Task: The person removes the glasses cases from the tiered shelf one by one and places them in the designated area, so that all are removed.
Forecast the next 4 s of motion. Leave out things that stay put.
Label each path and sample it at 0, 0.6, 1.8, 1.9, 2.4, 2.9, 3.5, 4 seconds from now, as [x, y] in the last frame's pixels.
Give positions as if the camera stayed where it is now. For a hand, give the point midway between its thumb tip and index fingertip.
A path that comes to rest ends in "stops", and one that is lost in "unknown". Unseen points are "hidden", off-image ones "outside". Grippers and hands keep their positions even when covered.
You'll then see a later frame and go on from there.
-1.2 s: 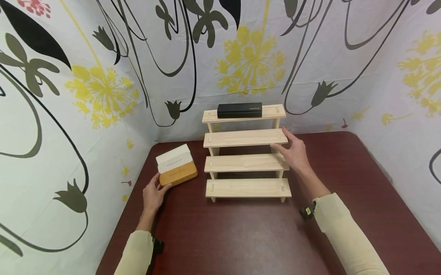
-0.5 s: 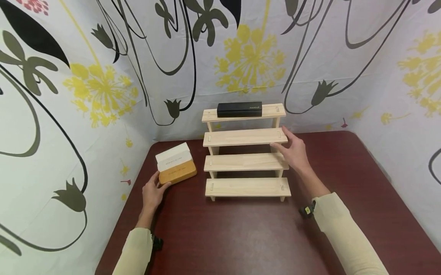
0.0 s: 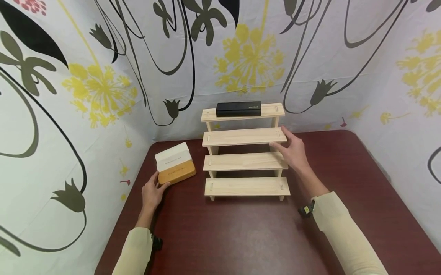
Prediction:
left hand: [167, 177] [167, 177] [165, 159] [167, 156] [181, 137] [198, 124] [215, 118] [221, 110]
right hand: [280, 134] [281, 134] [280, 134] [281, 134] [281, 134] [281, 133] [286, 125] [284, 116]

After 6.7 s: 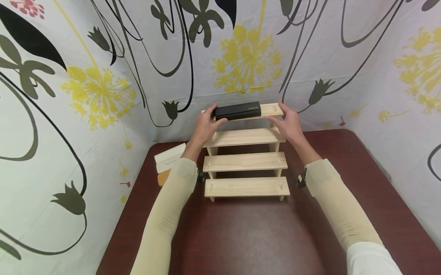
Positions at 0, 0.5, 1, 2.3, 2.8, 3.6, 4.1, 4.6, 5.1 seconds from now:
black glasses case: [238, 111] [238, 112] [237, 114] [229, 129] [219, 140] [201, 153] [191, 162] [185, 168] [181, 174]
left hand: [226, 111] [225, 113] [225, 115] [215, 131] [205, 141] [188, 157] [179, 166] [174, 173] [170, 178]

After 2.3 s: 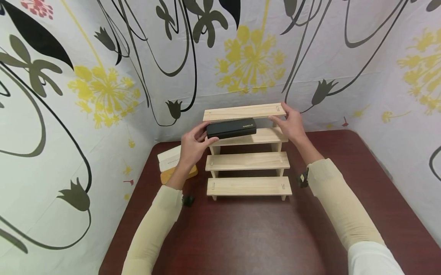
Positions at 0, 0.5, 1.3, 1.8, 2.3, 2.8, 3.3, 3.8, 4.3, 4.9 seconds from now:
black glasses case: [232, 128] [222, 139] [204, 152] [194, 160] [188, 167] [183, 172] [184, 181] [183, 184] stops
left hand: [218, 130] [208, 141] [191, 156] [182, 165] [177, 171] [173, 176] [174, 184] [172, 188] stops

